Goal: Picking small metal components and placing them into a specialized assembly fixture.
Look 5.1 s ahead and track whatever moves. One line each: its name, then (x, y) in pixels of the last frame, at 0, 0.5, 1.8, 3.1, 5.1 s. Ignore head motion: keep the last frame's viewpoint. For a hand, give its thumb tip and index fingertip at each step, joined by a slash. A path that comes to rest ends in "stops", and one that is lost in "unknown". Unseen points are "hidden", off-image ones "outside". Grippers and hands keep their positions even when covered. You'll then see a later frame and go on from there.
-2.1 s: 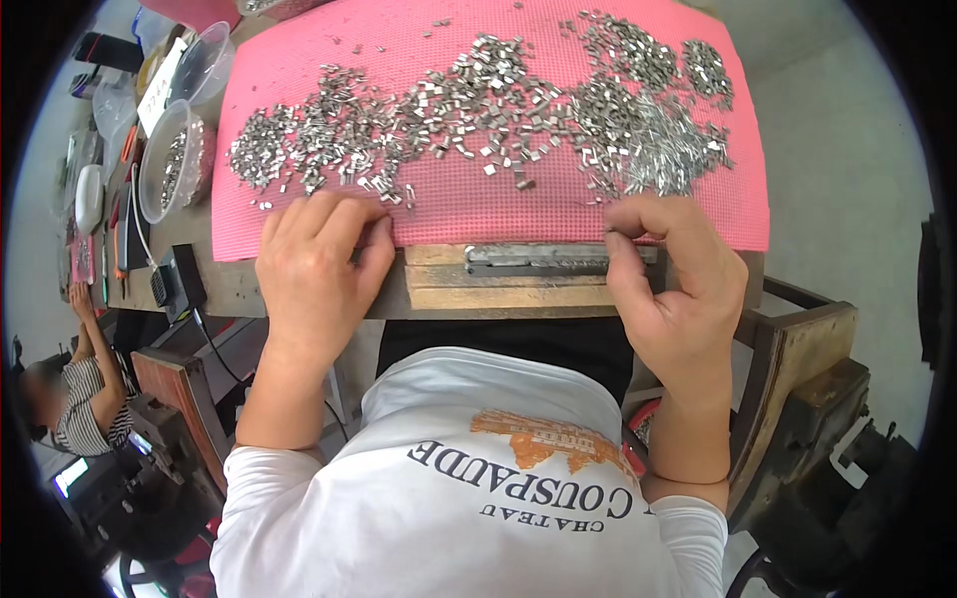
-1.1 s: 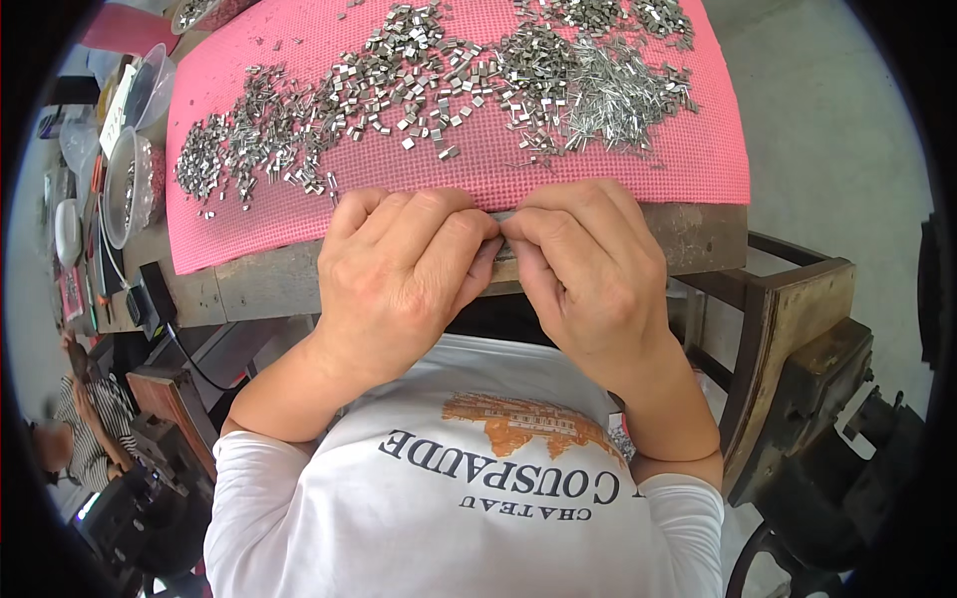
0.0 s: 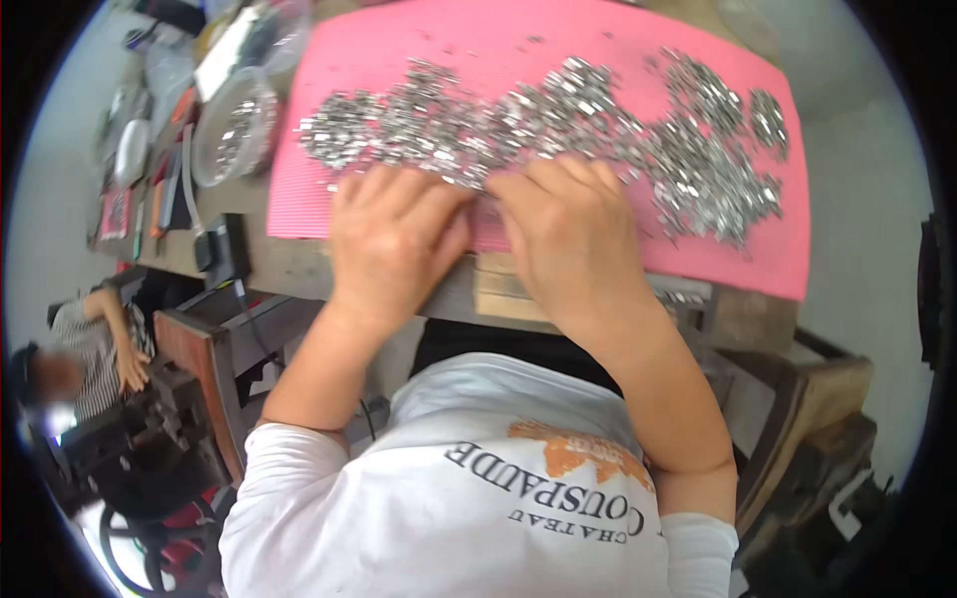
left hand: (456, 214)/(462, 195) (470, 230)/(464, 216) (604, 290)/(619, 280) (424, 207)/(433, 187) (617, 297)/(633, 289)
right hand: (511, 211)/(501, 190) (616, 227)/(624, 212) (651, 307)/(652, 287) (726, 269)/(715, 233) (661, 311)/(676, 299)

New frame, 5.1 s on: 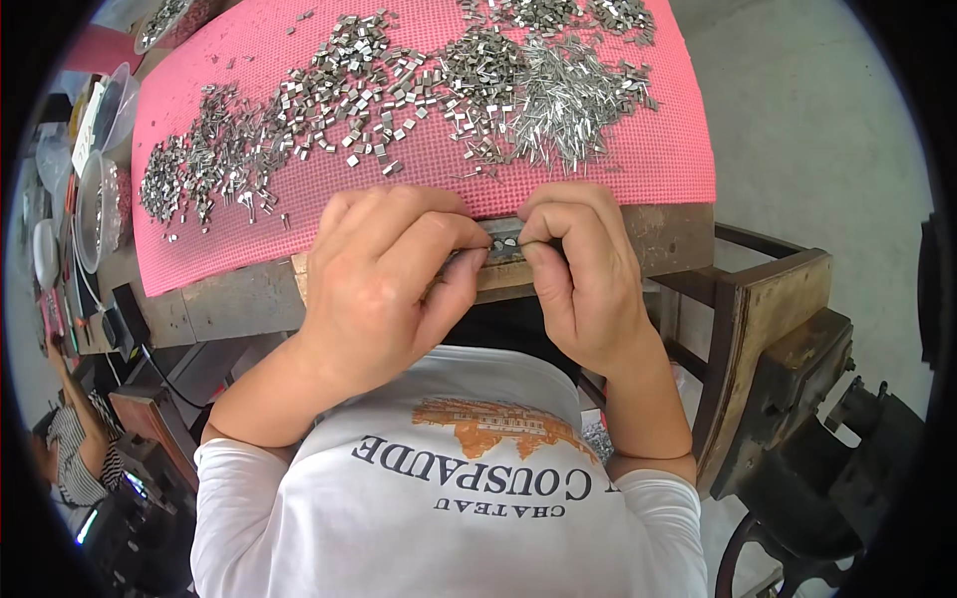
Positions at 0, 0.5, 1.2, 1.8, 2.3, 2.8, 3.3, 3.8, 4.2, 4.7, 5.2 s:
left hand: (454, 254)/(463, 241) (463, 250)/(469, 240) (461, 243)/(472, 221) (503, 186)/(522, 169) (511, 172)/(523, 156) (460, 239)/(468, 224) (472, 244)/(478, 231) (461, 246)/(473, 233) (469, 246)/(476, 230) (458, 250)/(463, 235) (457, 245)/(465, 232)
right hand: (521, 253)/(527, 236) (514, 252)/(521, 234) (551, 239)/(543, 212) (587, 182)/(591, 171) (583, 171)/(582, 154) (548, 244)/(554, 225) (539, 234)/(540, 226) (532, 244)/(533, 225) (524, 249)/(523, 223) (525, 242)/(523, 225) (521, 254)/(521, 230)

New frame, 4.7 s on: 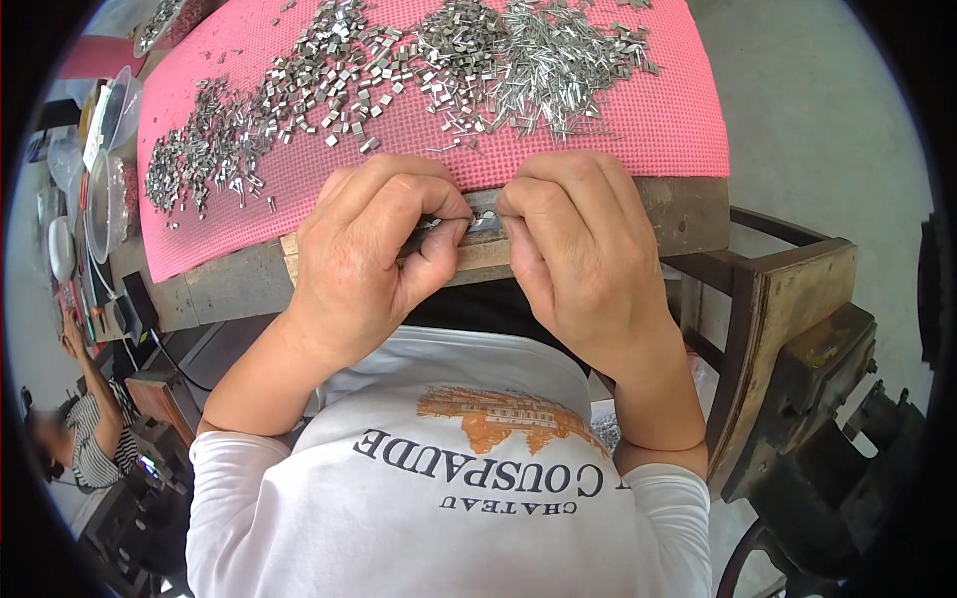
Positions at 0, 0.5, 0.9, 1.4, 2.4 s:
left hand: (448, 228)/(448, 211) (447, 223)/(450, 208) (462, 217)/(464, 207) (439, 234)/(460, 204) (422, 237)/(437, 166)
right hand: (518, 219)/(511, 199) (515, 231)/(510, 204) (514, 220)/(509, 200) (529, 229)/(510, 193) (549, 231)/(574, 167)

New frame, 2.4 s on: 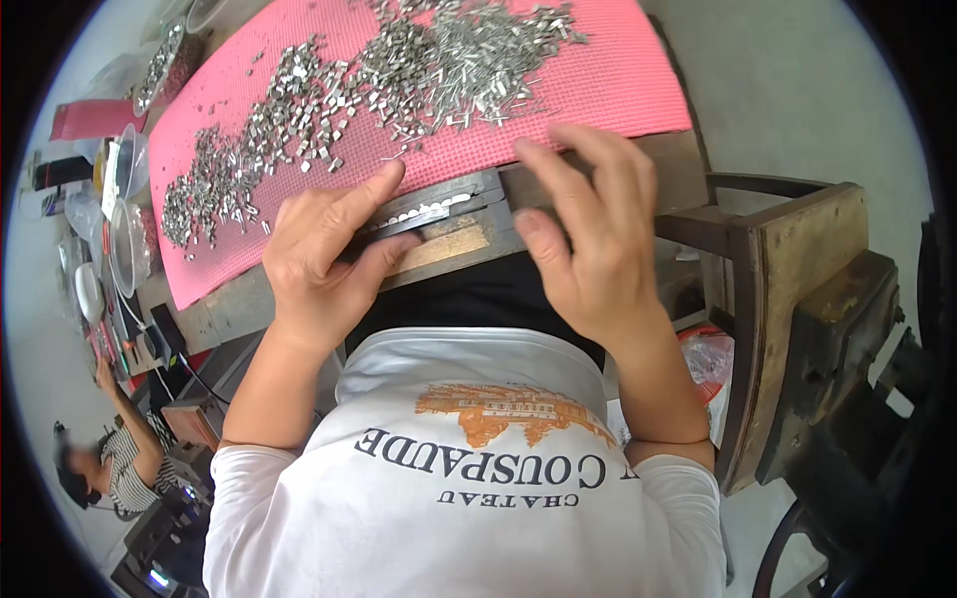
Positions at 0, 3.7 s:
long grey metal assembly fixture: (422, 209) (824, 355)
left hand: (407, 240)/(404, 172) (814, 365)/(817, 276)

